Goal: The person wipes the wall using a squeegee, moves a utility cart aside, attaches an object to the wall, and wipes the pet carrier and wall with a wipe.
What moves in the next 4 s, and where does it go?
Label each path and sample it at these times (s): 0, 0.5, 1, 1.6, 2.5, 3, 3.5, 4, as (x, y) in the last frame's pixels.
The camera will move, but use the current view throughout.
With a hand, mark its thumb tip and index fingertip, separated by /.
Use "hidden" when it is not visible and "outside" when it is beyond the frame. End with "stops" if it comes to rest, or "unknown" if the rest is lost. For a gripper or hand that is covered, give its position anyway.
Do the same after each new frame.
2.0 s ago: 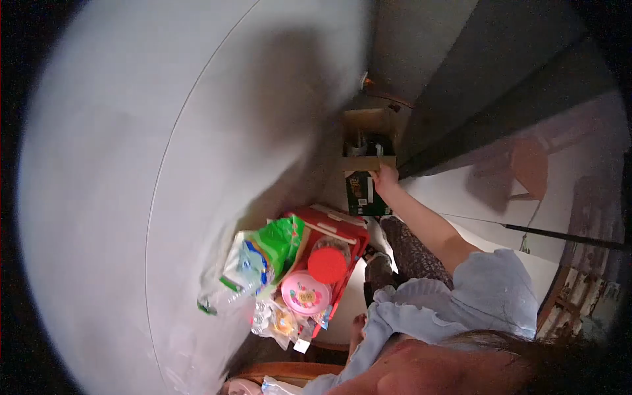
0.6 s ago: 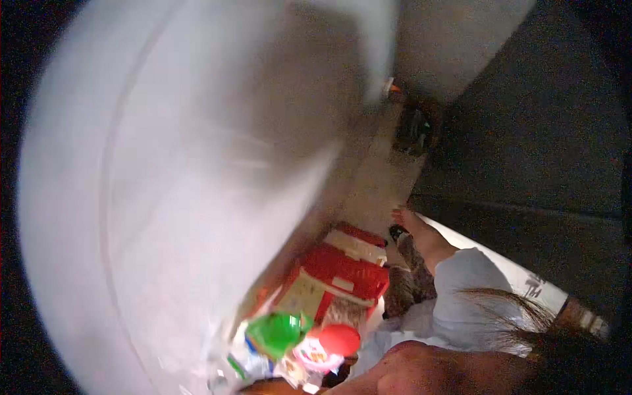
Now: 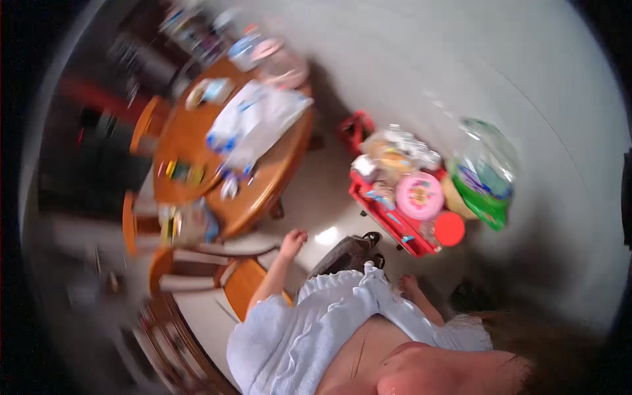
green long-handled squeegee: hidden (260, 343) (260, 343) (260, 343) (260, 343) (243, 346) (207, 365) (185, 352)
left hand: (303, 235)/(305, 233) (233, 288)/(235, 286) (249, 324)/(250, 323) (257, 360)/(259, 359) (270, 363)/(273, 363) (252, 364)/(253, 363) (204, 379)/(204, 379) (159, 381)/(155, 380)
right hand: (401, 276)/(401, 276) (382, 269)/(385, 273) (303, 259)/(303, 260) (272, 294)/(274, 292) (245, 337)/(243, 335) (245, 336)/(242, 334) (214, 354)/(205, 349) (191, 360)/(191, 356)

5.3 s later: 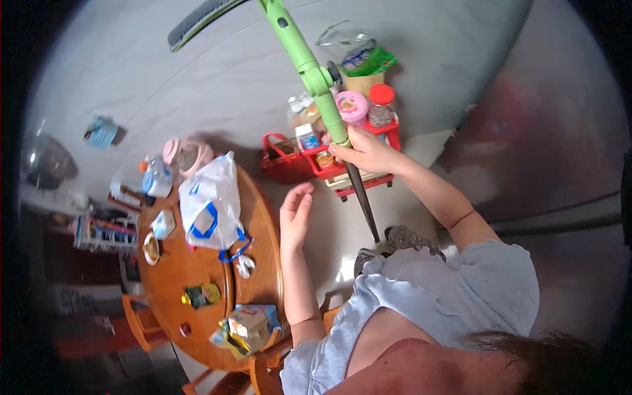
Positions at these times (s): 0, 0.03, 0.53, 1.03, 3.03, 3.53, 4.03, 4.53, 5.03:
green long-handled squeegee: (326, 104) (333, 102) (426, 56) (490, 24) (504, 99) (503, 100) (501, 110) stops
red and cream utility cart with groceries: (354, 143) (354, 143) (354, 143) (354, 143) (354, 143) (354, 143) (354, 143) (354, 143) (338, 143)
left hand: (310, 196)/(310, 185) (312, 187)/(313, 175) (453, 57)/(443, 36) (496, 33)/(490, 21) (500, 102)/(501, 100) (498, 108)/(496, 103) (462, 109)/(460, 109) (394, 80)/(393, 76) (289, 136)/(287, 138)
right hand: (332, 150)/(332, 139) (338, 145)/(339, 133) (436, 87)/(439, 72) (518, 99)/(520, 92) unknown

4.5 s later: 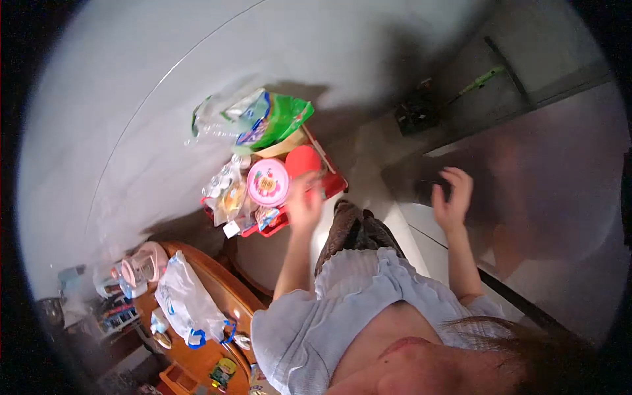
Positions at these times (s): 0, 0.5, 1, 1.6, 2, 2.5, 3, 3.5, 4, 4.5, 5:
red and cream utility cart with groceries: (275, 188) (280, 184) (289, 186) (292, 176) (302, 171) (310, 165) (304, 167) (323, 162) (365, 166) stops
left hand: (317, 184)/(313, 175) (221, 233)/(221, 229) (234, 218)/(244, 215) (237, 217)/(245, 211) (239, 209)/(246, 203) (227, 207)/(237, 204) (225, 203)/(236, 203) (226, 197)/(238, 192) (229, 229)/(233, 227) (234, 220)/(234, 219) (246, 203)/(239, 199)
right hand: (439, 189)/(445, 176) (326, 171)/(328, 162) (324, 157)/(324, 159) (322, 150)/(326, 156) (323, 123)/(329, 132) (318, 132)/(333, 132) (235, 167)/(252, 154) (217, 249)/(213, 238) (232, 265)/(233, 258) (253, 218)/(256, 214) (268, 205)/(268, 201)

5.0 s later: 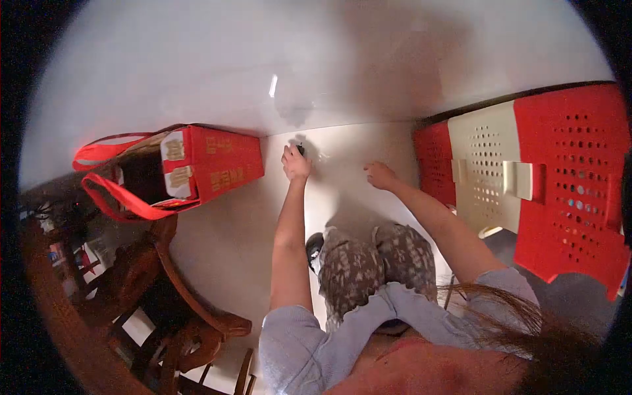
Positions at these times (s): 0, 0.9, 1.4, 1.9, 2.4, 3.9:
red and cream utility cart with groceries: (513, 178) (513, 178) (513, 178) (522, 180) (522, 182) (539, 191)
small black caster wheel: (299, 150) (323, 171) (337, 173) (365, 178) (372, 172) (377, 144)
left hand: (308, 157)/(292, 143) (326, 170)/(327, 167) (342, 171)/(337, 170) (363, 175)/(362, 167) (376, 172)/(373, 165) (376, 147)/(370, 137)
right hand: (370, 178)/(367, 170) (334, 173)/(332, 170) (380, 176)/(381, 173) (409, 176)/(411, 172) (408, 171)/(412, 171) (386, 167)/(390, 167)

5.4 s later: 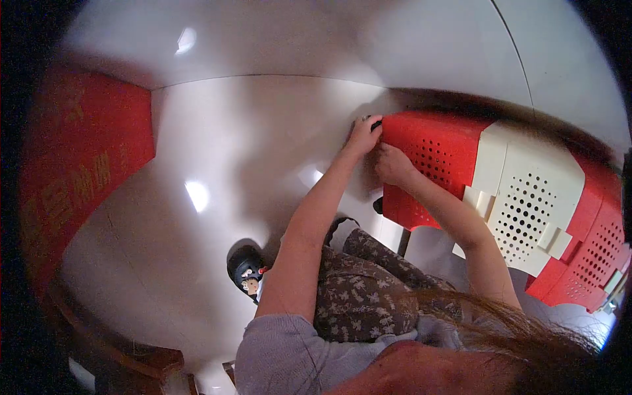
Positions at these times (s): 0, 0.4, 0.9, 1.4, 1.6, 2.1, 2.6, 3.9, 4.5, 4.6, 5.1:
left hand: (379, 128)/(379, 116) (383, 126)/(383, 117) (384, 121)/(388, 119) (383, 126)/(386, 117) (385, 126)/(388, 118) (387, 120)/(389, 114) (393, 120)/(395, 115) (376, 121)/(376, 114) (375, 127)/(378, 123) (375, 127)/(378, 124) (377, 125)/(385, 123)
right hand: (383, 171)/(385, 169) (383, 170)/(386, 168) (384, 172)/(386, 169) (385, 172)/(388, 169) (384, 169)/(385, 167) (382, 168)/(382, 164) (381, 167)/(381, 162) (378, 171)/(379, 169) (377, 169)/(379, 168) (377, 169)/(379, 167) (375, 168)/(372, 162)

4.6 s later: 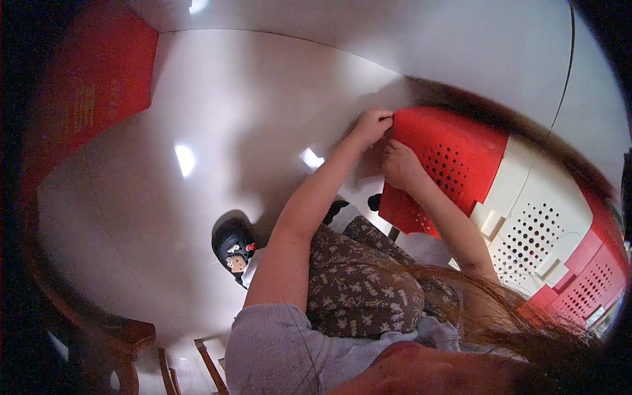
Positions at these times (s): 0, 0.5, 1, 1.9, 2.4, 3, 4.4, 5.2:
red and cream utility cart with groceries: (518, 219) (519, 220) (519, 218) (517, 220) (515, 221) (509, 221) (475, 197) (475, 197)
small black caster wheel: (387, 121) (386, 127) (389, 124) (392, 118) (396, 111) (403, 111) hidden hidden
left hand: (391, 121)/(394, 118) (395, 120)/(403, 119) (397, 115)/(402, 113) (397, 114)/(405, 110) (396, 109)/(401, 100) (401, 111)/(406, 97) (395, 113)/(393, 102) unknown
right hand: (386, 166)/(388, 164) (385, 166)/(383, 158) (388, 168)/(390, 167) (387, 169)/(390, 168) (388, 170)/(393, 169) (393, 172)/(395, 168) (394, 159)/(383, 150) (571, 179)/(564, 172)

